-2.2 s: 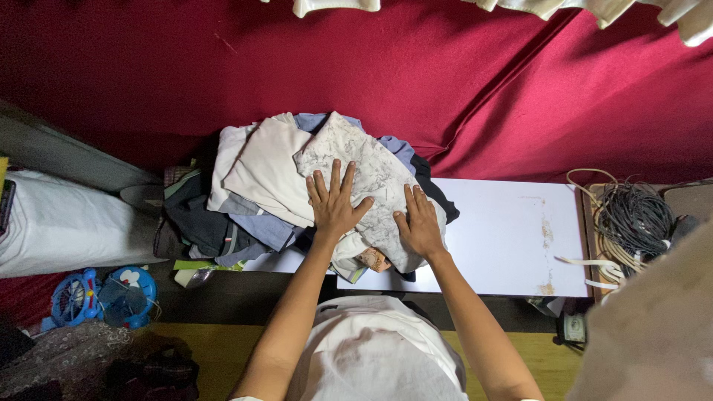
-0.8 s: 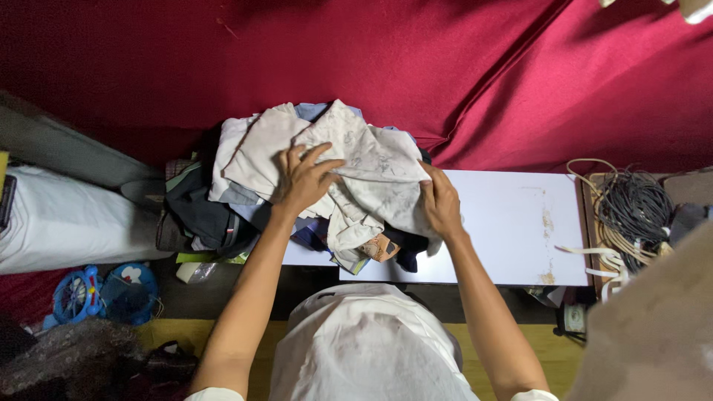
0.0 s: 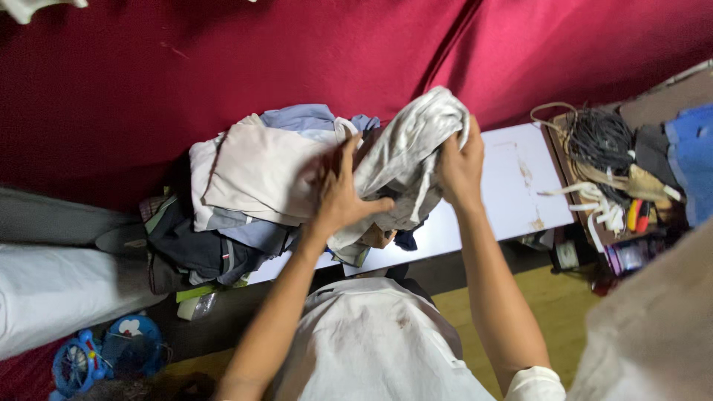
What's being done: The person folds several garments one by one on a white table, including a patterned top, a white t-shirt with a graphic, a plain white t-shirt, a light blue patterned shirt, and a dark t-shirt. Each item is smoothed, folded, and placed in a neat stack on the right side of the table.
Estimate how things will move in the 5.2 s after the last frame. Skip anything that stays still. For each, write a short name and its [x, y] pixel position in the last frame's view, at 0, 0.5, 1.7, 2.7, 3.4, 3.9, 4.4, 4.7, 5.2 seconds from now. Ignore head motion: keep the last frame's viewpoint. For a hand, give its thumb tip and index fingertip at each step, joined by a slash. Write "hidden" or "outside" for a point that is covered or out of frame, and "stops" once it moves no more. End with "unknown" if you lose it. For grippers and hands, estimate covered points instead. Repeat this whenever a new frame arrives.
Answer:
grey-white marble-patterned top: [407, 150] [452, 184] [566, 165] [555, 156] [529, 257] [478, 302] [506, 218] [464, 206] [448, 209]
left hand: [388, 202]/[354, 139] [401, 156]/[410, 148] [472, 163]/[473, 134] [403, 113]/[409, 117] [366, 302]/[369, 296] [338, 259]/[336, 259] [380, 189]/[361, 187] [377, 162]/[364, 173] [381, 192]/[369, 187]
right hand: [447, 124]/[444, 111] [523, 147]/[521, 145] [641, 134]/[640, 132] [710, 155]/[706, 138] [700, 248]/[691, 244] [690, 260]/[676, 245] [627, 129]/[627, 126] [528, 145]/[543, 139] [497, 195]/[506, 180]

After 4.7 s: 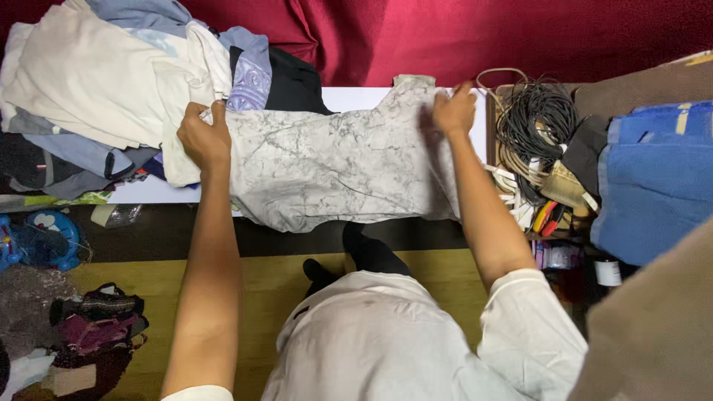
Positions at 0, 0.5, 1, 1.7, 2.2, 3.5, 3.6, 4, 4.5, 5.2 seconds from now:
grey-white marble-patterned top: [345, 162] [335, 163] [342, 158] [345, 155] [342, 184] [348, 155] [349, 160] [354, 153] [352, 157] [355, 166]
left hand: [220, 102]/[208, 113] [224, 138]/[206, 132] [253, 221]/[228, 219] [259, 220]/[260, 227] [215, 227]/[214, 224] [218, 205]/[226, 203] [227, 212]/[233, 211] [246, 212]/[243, 222] [270, 236]/[264, 240] [254, 250]/[259, 253]
right hand: [440, 93]/[461, 87] [413, 151]/[427, 134] [443, 227]/[464, 222] [432, 234]/[446, 240] [472, 238]/[465, 231] [484, 179]/[476, 173] [469, 187]/[466, 184] [450, 212]/[458, 218] [450, 221]/[460, 220] [486, 213]/[482, 212]

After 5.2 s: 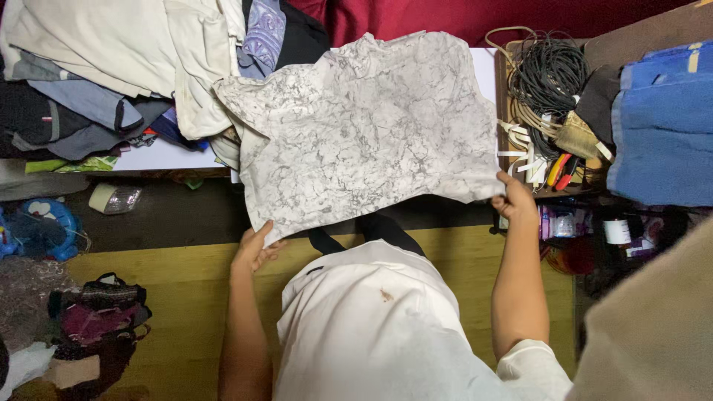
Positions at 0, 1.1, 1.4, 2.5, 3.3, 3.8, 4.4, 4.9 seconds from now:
grey-white marble-patterned top: [368, 131] [339, 120] [340, 112] [337, 114] [375, 130] [376, 138] [378, 135] [366, 122]
left hand: [268, 221]/[272, 225] [207, 128]/[193, 130] [226, 115]/[184, 94] [215, 94]/[202, 94] [242, 188]/[236, 183] [271, 178]/[260, 171] [276, 188]/[265, 182] [259, 128]/[242, 118]
right hand: [499, 174]/[494, 175] [432, 157]/[439, 140] [437, 146]/[444, 135] [420, 49]/[425, 48] [478, 129]/[480, 122] [383, 150]/[397, 130] [383, 156]/[396, 129] [370, 137]/[381, 117]

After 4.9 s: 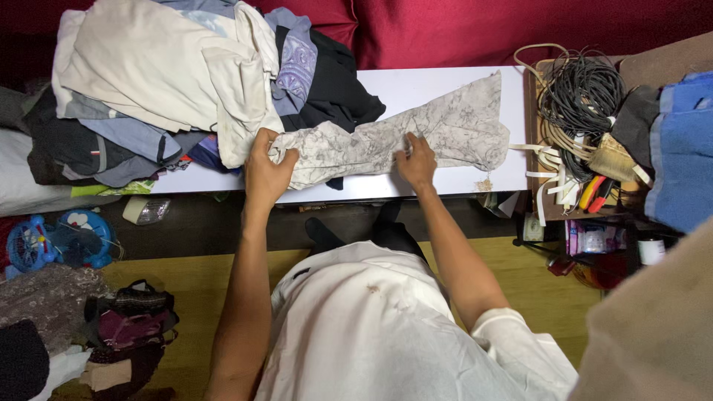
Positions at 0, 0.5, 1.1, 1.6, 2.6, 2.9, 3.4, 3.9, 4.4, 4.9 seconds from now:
grey-white marble-patterned top: [396, 139] [439, 128] [437, 131] [449, 123] [440, 120] [437, 118] [429, 125] [416, 145] [377, 152] [395, 188]
left hand: [293, 150]/[277, 139] [376, 132]/[368, 122] [371, 150]/[360, 164] [404, 134]/[400, 136] [429, 144]/[413, 141] [445, 151]/[443, 132] [399, 162]/[396, 156] [386, 164]/[369, 153] [370, 157]/[364, 138] [371, 182]/[342, 135]
right hand: [397, 151]/[409, 131] [432, 137]/[392, 123] [430, 151]/[415, 159] [408, 146]/[406, 142] [454, 140]/[445, 139] [470, 123]/[461, 133] [440, 135]/[452, 139] [428, 155]/[419, 153] [401, 174]/[426, 159] [427, 194]/[394, 169]

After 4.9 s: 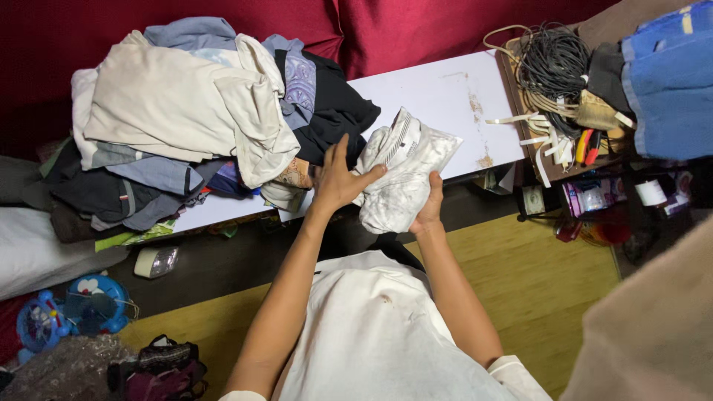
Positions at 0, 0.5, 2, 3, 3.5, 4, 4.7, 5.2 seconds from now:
grey-white marble-patterned top: [403, 173] [390, 180] [323, 183] [368, 178] [431, 163] [435, 162] [445, 73] [432, 86]
left hand: [381, 172]/[343, 135] [388, 188]/[382, 155] [267, 194]/[272, 182] [324, 167]/[325, 161] [414, 158]/[408, 154] [430, 159]/[411, 148] [445, 112]/[418, 101] [396, 130]/[388, 127]
right hand: [435, 171]/[396, 158] [488, 157]/[416, 142] [356, 148]/[354, 162] [423, 155]/[393, 162] [469, 151]/[465, 141] [470, 166]/[465, 153] [474, 83]/[480, 49] [439, 107]/[441, 76]

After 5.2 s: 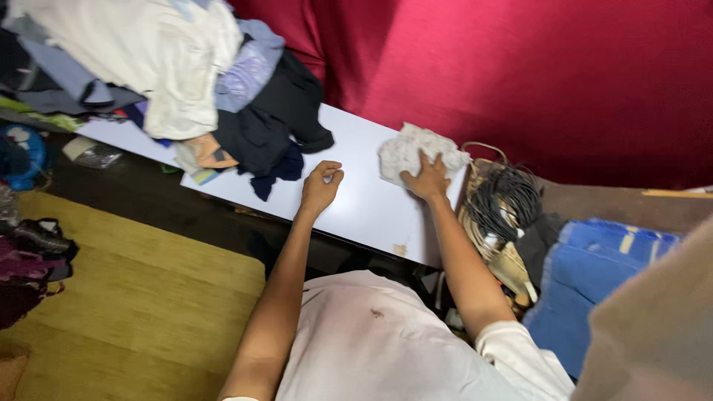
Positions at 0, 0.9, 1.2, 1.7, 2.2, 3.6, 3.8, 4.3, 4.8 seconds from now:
grey-white marble-patterned top: [419, 154] [441, 147] stops
white t-shirt with black graphic: [139, 50] [163, 38] [158, 38] [240, 147] [264, 150] [355, 178] [372, 172] [364, 181] [336, 235]
left hand: [341, 174]/[338, 167] [107, 66]/[96, 28] [59, 22]/[53, 22] [186, 145]/[197, 111] [224, 124]/[228, 104] [354, 169]/[367, 139] [341, 160]/[339, 121] [273, 171]/[287, 144] [312, 246]/[321, 213]
right hand: [403, 176]/[422, 151] [199, 107]/[225, 107] [212, 94]/[221, 96] [234, 131]/[238, 123] [315, 165]/[326, 144] [393, 199]/[392, 180] [424, 191]/[423, 181] [421, 214]/[425, 200] [328, 251]/[328, 237]

